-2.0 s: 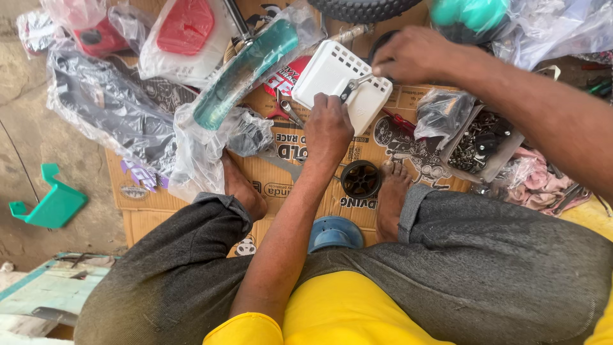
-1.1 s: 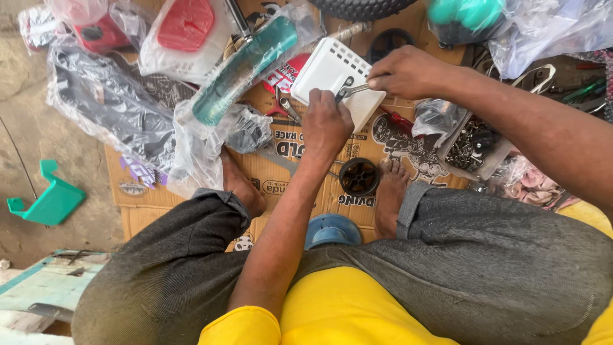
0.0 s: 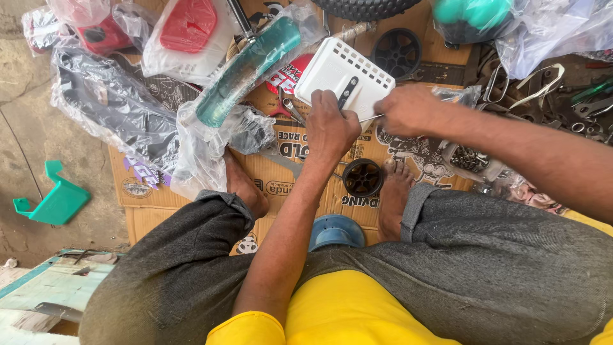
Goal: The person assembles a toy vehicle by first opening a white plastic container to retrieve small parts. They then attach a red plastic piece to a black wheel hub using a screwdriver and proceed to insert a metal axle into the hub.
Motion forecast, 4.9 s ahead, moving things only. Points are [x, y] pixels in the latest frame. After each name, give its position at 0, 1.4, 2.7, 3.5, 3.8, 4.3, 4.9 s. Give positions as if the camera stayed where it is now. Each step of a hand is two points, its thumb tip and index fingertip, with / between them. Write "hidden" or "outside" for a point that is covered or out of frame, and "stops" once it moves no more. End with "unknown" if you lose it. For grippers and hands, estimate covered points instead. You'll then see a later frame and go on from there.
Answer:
small steel wrench: [372, 118] [345, 86] [365, 108] [360, 104] [364, 86] [362, 90] [355, 81]
left hand: [341, 111]/[335, 106] [326, 85]/[326, 85] [335, 100]/[332, 88] stops
right hand: [381, 122]/[386, 119] [344, 95]/[356, 86] [372, 114]/[378, 124] [365, 106]/[365, 125] [374, 93]/[375, 91] [370, 95]/[379, 91] [364, 73]/[364, 63]

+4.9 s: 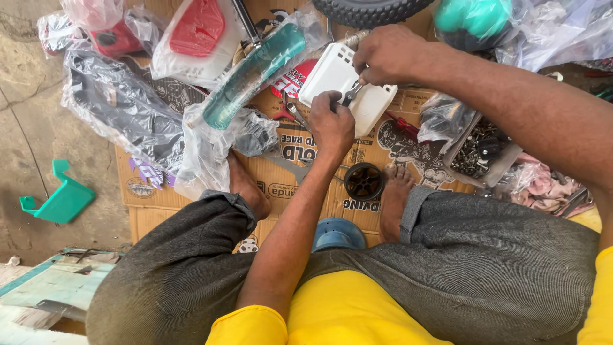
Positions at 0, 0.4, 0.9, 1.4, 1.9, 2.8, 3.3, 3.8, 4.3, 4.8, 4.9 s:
small steel wrench: [357, 86] [373, 113] [361, 93] [367, 94] [358, 97] [358, 89] [361, 98] [364, 88] [359, 91] [356, 94] [356, 95]
left hand: [335, 104]/[337, 96] [339, 104]/[339, 96] [343, 107]/[337, 97] [346, 105]/[341, 97] [342, 111]/[338, 110] [346, 108]/[343, 104] stops
right hand: [366, 79]/[366, 69] [370, 110]/[371, 118] [366, 91]/[376, 89] [374, 95]/[378, 97] [366, 92]/[369, 94] [363, 87]/[367, 81] [367, 92]/[375, 91] [375, 82]/[376, 77] [366, 88]/[366, 83] [368, 102]/[369, 93] [366, 103]/[368, 94]

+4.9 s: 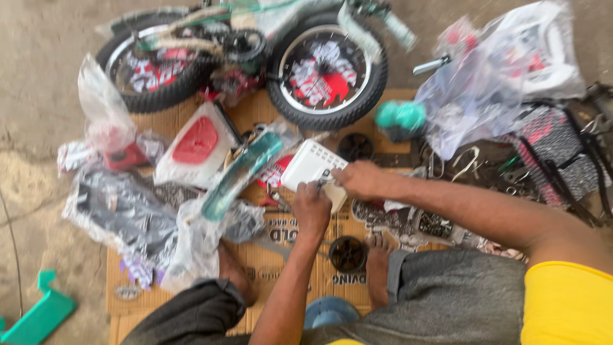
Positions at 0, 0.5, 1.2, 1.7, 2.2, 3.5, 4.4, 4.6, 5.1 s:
white plastic basket: [317, 173] [317, 172] [321, 170] [317, 173] [319, 176] [326, 169] stops
small steel wrench: [329, 179] [328, 179] [330, 176] [329, 182] [343, 165] [343, 173] [339, 166] [337, 166] [340, 188]
left hand: [320, 190]/[317, 185] [317, 188]/[315, 183] [321, 188]/[317, 185] [316, 190]/[313, 185] [320, 186]/[306, 187] [332, 183]/[323, 178] [327, 175]/[319, 176] [327, 174]/[318, 178] [333, 171]/[323, 178]
right hand: [337, 185]/[338, 178] [336, 184]/[335, 181] [337, 174]/[338, 170] [333, 180]/[339, 177] [353, 164]/[353, 160] [350, 174]/[351, 172] [352, 157]/[352, 155] [345, 157]/[344, 154] [345, 196]/[349, 206]

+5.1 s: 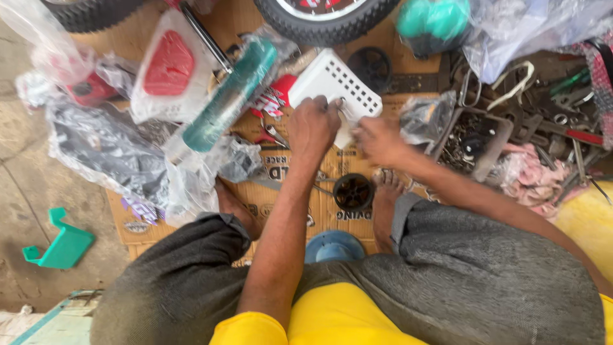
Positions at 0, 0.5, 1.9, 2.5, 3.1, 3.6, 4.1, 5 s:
white plastic basket: [335, 96] [332, 98] [349, 136] [286, 61] [292, 120] [321, 111] [316, 120] [318, 119]
small steel wrench: [347, 119] [354, 136] [352, 52] [355, 33] [315, 99] [304, 114] [290, 128] [292, 127]
left hand: [338, 100]/[326, 108] [339, 113]/[315, 116] [300, 87]/[313, 83] [237, 86]/[254, 91] [264, 107]/[277, 94] [277, 103]/[287, 88] [276, 113]/[289, 103] [281, 114]/[291, 109]
right hand: [353, 129]/[357, 139] [364, 150]/[356, 151] [387, 65]/[367, 55] [367, 49]/[357, 33] [328, 112]/[331, 107] [308, 113]/[310, 110] [293, 132]/[300, 125] [307, 134]/[298, 124]

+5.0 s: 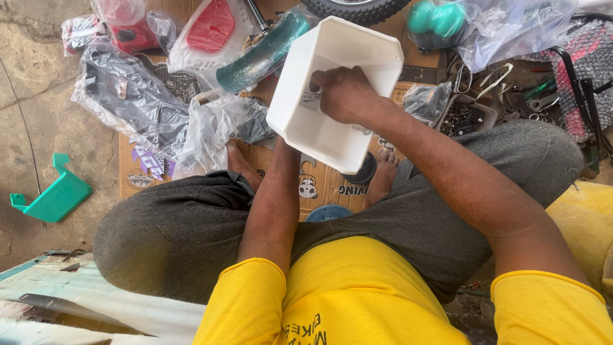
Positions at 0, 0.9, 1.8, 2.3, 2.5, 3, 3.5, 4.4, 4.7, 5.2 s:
white plastic basket: [333, 94] [332, 88] [327, 88] [324, 80] [320, 67] [295, 66] [305, 101] [305, 113] stops
small steel wrench: [314, 89] [307, 99] [305, 114] [299, 102] [299, 85] [289, 55] [295, 79] [303, 108] [305, 105] [307, 110]
left hand: [302, 85]/[310, 83] [300, 88]/[305, 91] [298, 88]/[302, 95] [299, 68]/[301, 77] [245, 58]/[250, 67] [306, 71]/[292, 49] [312, 104]/[311, 88] [300, 108]/[301, 99] [309, 111]/[304, 98] [311, 112]/[308, 100]
right hand: [327, 96]/[319, 89] [306, 100]/[308, 106] [305, 97]/[309, 90] [356, 53]/[359, 25] [363, 46]/[358, 30] [342, 49]/[339, 25] [341, 96]/[341, 79] [343, 102]/[339, 87] stops

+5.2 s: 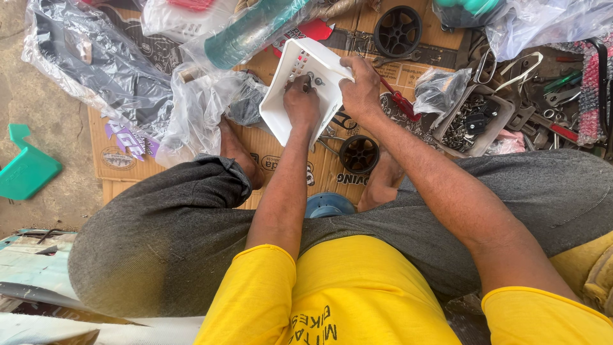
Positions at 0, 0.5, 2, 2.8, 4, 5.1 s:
white plastic basket: [306, 89] [299, 87] [299, 89] [298, 87] [295, 89] [260, 6]
left hand: [311, 88]/[308, 73] [312, 88]/[309, 72] [309, 85]/[308, 79] [309, 85]/[309, 77] [309, 77]/[308, 75] [326, 11]/[329, 7]
right hand: [346, 83]/[342, 65] [327, 76]/[336, 61] [324, 79]/[334, 62] [318, 75]/[332, 60] [343, 80]/[341, 93] [326, 22]/outside

